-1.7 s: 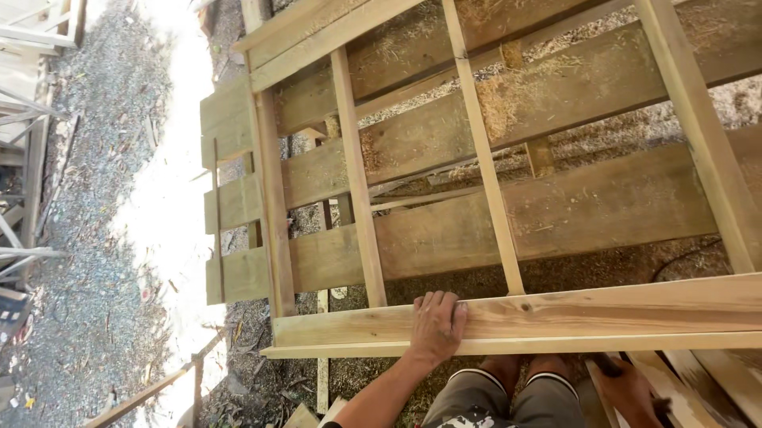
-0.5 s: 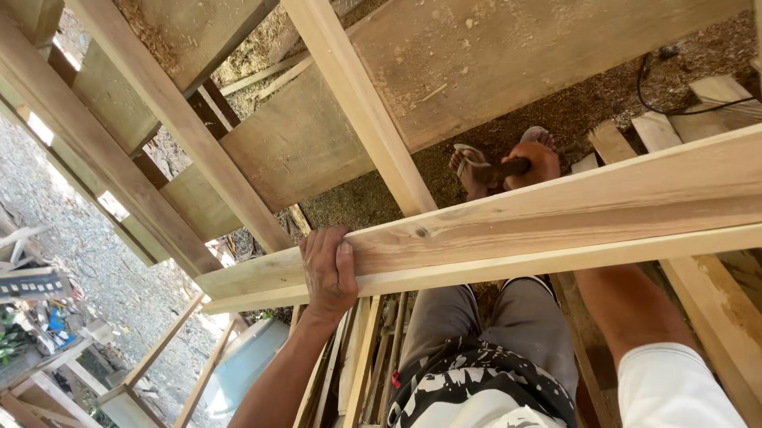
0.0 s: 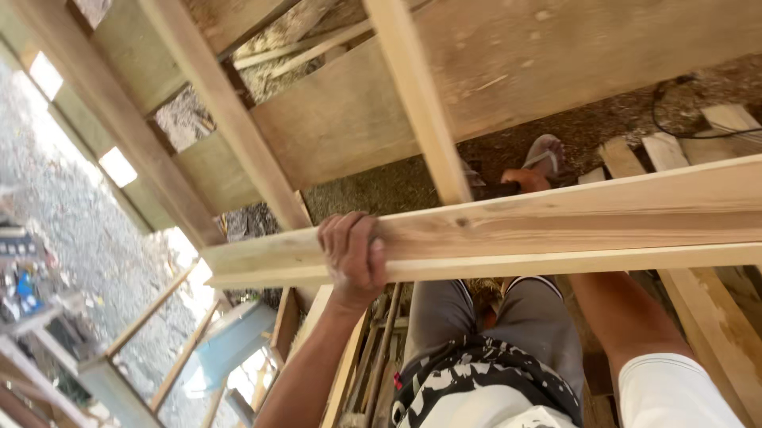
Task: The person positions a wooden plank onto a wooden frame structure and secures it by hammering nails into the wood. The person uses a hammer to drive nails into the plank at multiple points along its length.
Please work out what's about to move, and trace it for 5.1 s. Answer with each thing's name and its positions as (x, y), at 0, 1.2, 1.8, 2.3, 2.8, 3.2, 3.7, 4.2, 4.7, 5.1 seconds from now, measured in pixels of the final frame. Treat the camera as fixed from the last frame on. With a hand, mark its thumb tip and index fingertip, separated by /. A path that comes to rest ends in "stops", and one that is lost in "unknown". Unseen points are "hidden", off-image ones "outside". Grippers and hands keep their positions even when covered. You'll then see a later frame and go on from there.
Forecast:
claw hammer: (494, 189) (358, 219) (345, 216) (351, 215) (360, 217) (384, 202) (412, 185) (388, 208) (369, 213) (381, 263)
left hand: (375, 236)/(374, 220) (271, 252)/(265, 245) (267, 246)/(271, 234) (265, 253)/(269, 234) (268, 256)/(276, 236) (275, 255)/(280, 237) (272, 252)/(280, 235) (269, 240)/(275, 227) (275, 245)/(281, 231) (287, 234)/(284, 220)
right hand: (483, 200)/(485, 187) (329, 211)/(333, 200) (313, 211)/(330, 212) (324, 194)/(337, 199) (333, 192)/(344, 194) (368, 160)/(376, 163) (395, 162)/(401, 162) (365, 182)/(369, 179) (351, 194)/(353, 189) (423, 216)/(427, 210)

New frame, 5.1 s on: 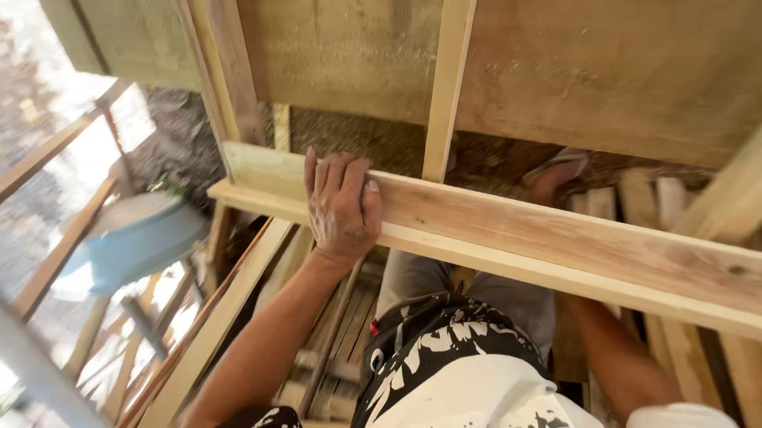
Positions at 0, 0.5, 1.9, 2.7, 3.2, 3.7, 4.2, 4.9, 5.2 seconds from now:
claw hammer: (487, 264) outside outside (431, 229) (423, 236) (412, 250) (403, 259) (393, 279) (390, 279)
left hand: (370, 185)/(366, 163) (404, 182)/(403, 154) (454, 190)/(482, 173) (464, 151)/(465, 136) (483, 141)/(472, 134) (475, 118)/(462, 103) (474, 103)/(471, 101) (465, 136)/(462, 142) (475, 151)/(467, 135)
right hand: (512, 212)/(519, 206) (540, 383)/(548, 388) outside (432, 269)/(454, 244) (426, 276)/(438, 246) (401, 317)/(414, 276) (387, 335)/(376, 308) (385, 355)/(374, 323) (385, 355)/(368, 335)

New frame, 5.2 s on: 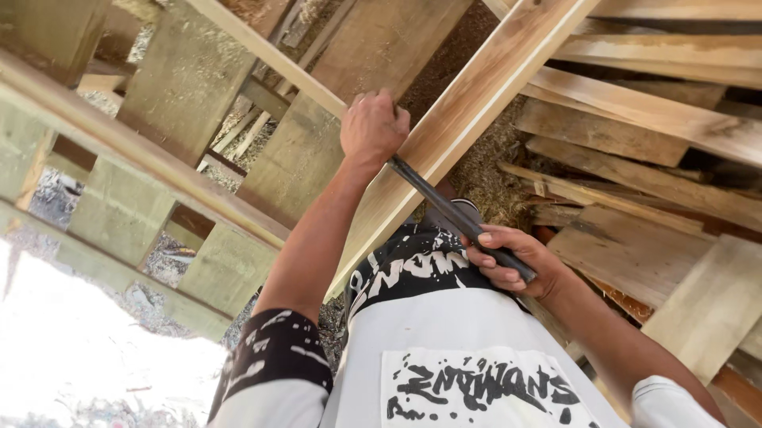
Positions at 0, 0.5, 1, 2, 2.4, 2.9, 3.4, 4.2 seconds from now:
claw hammer: (443, 207) (412, 209) (430, 210) (351, 277) (341, 279) (345, 291) (335, 302) (343, 294)
left hand: (397, 112)/(387, 114) (392, 96)/(383, 99) (384, 122)/(377, 123) (280, 223)/(266, 221) (287, 214)/(273, 212) (314, 212)/(314, 203) (336, 200)/(331, 194) (293, 200)/(290, 207)
right hand: (488, 235)/(472, 243) (410, 222)/(412, 241) (452, 252)/(446, 244) (388, 315)/(385, 308) (368, 319)/(364, 313) (358, 340)/(357, 331) (322, 345)/(328, 341) (355, 344)/(354, 336)

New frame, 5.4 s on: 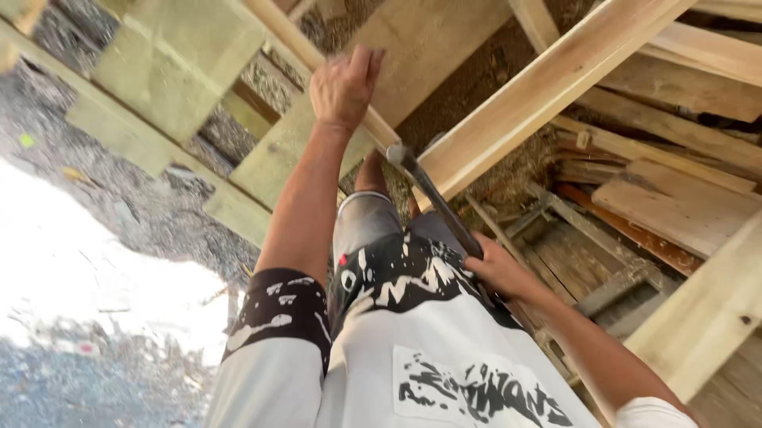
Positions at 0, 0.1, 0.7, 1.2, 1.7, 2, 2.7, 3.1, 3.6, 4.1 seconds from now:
claw hammer: (452, 224) (450, 217) (445, 222) (432, 219) (447, 225) (446, 229) (536, 184) (655, 224) (591, 218) (634, 197)
wide pale wooden plank with a knot: (631, 18) (631, 18) (631, 18) (631, 18) (631, 18) (631, 18) (631, 18) (725, 12) outside outside
left hand: (381, 51)/(365, 66) (381, 49)/(365, 65) (379, 52)/(362, 69) (377, 53)/(361, 68) (373, 55)/(356, 69) (372, 55)/(358, 70) (369, 49)/(358, 64) (462, 133)/(447, 109) (472, 150)/(439, 109) (447, 131)/(406, 106)
right hand: (461, 264)/(459, 253) (462, 267)/(458, 252) (461, 265)/(461, 254) (439, 270)/(442, 270) (470, 280)/(473, 273) (450, 275)/(449, 270) (487, 283)/(503, 262) (596, 247)/(607, 247) (567, 245)/(569, 245) (619, 227)/(616, 226)

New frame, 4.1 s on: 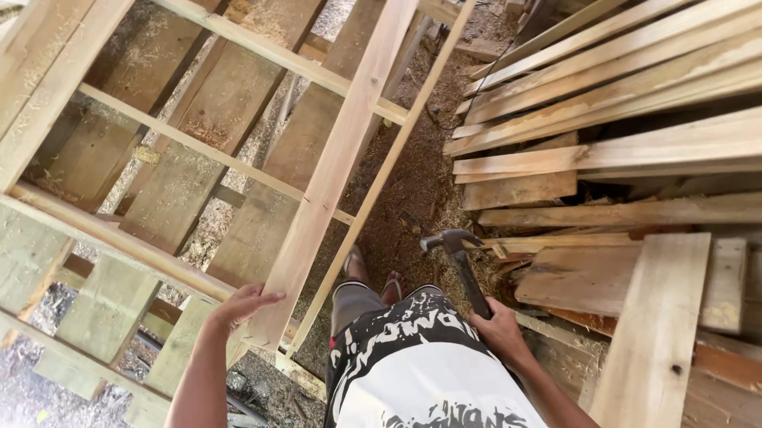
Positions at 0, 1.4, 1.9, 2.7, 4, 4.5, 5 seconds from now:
claw hammer: (472, 289) (426, 175) (501, 106) (544, 19) (448, 59) stops
wide pale wooden plank with a knot: (369, 81) (324, 96) stops
left hand: (283, 292)/(272, 285) (269, 339)/(259, 348) (289, 339)/(282, 350) (386, 147)/(384, 145) (399, 158)/(389, 162) (406, 157)/(391, 164) (407, 160)/(391, 167)
right hand: (473, 318)/(477, 318) (432, 194)/(437, 190) (496, 128)/(491, 129) (535, 46)/(516, 44) (431, 70)/(441, 68) (424, 88)/(442, 80) (427, 91)/(440, 91)

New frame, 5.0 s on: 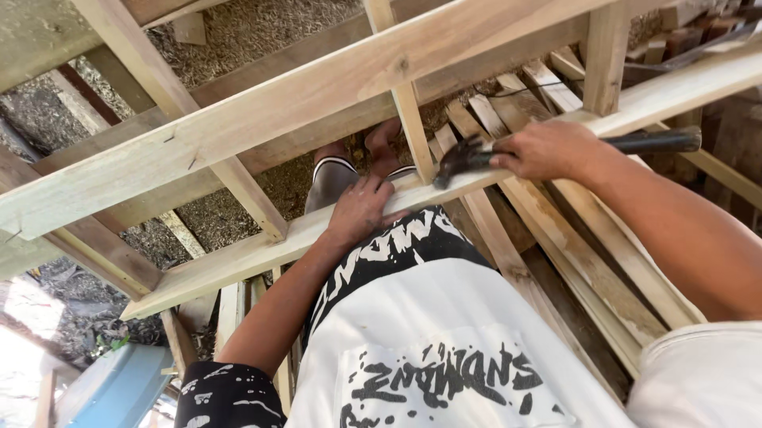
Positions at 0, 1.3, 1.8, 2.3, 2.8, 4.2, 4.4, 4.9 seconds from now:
claw hammer: (566, 149) (570, 156) (555, 161) (559, 194) (574, 201) (525, 227) (495, 235) (460, 248)
left hand: (409, 211)/(389, 191) (404, 212)/(385, 190) (413, 186)/(417, 179) (425, 180)/(425, 180) (427, 182)/(428, 176) (396, 172)/(390, 157) (407, 171)/(404, 161) (441, 157)/(442, 146)
right hand: (503, 159)/(515, 161) (495, 160)/(520, 166) (530, 149)/(538, 149) (533, 182)/(545, 166) (526, 176)/(533, 169) (495, 193)/(495, 212) (479, 190)/(471, 206) (457, 199)/(449, 211)

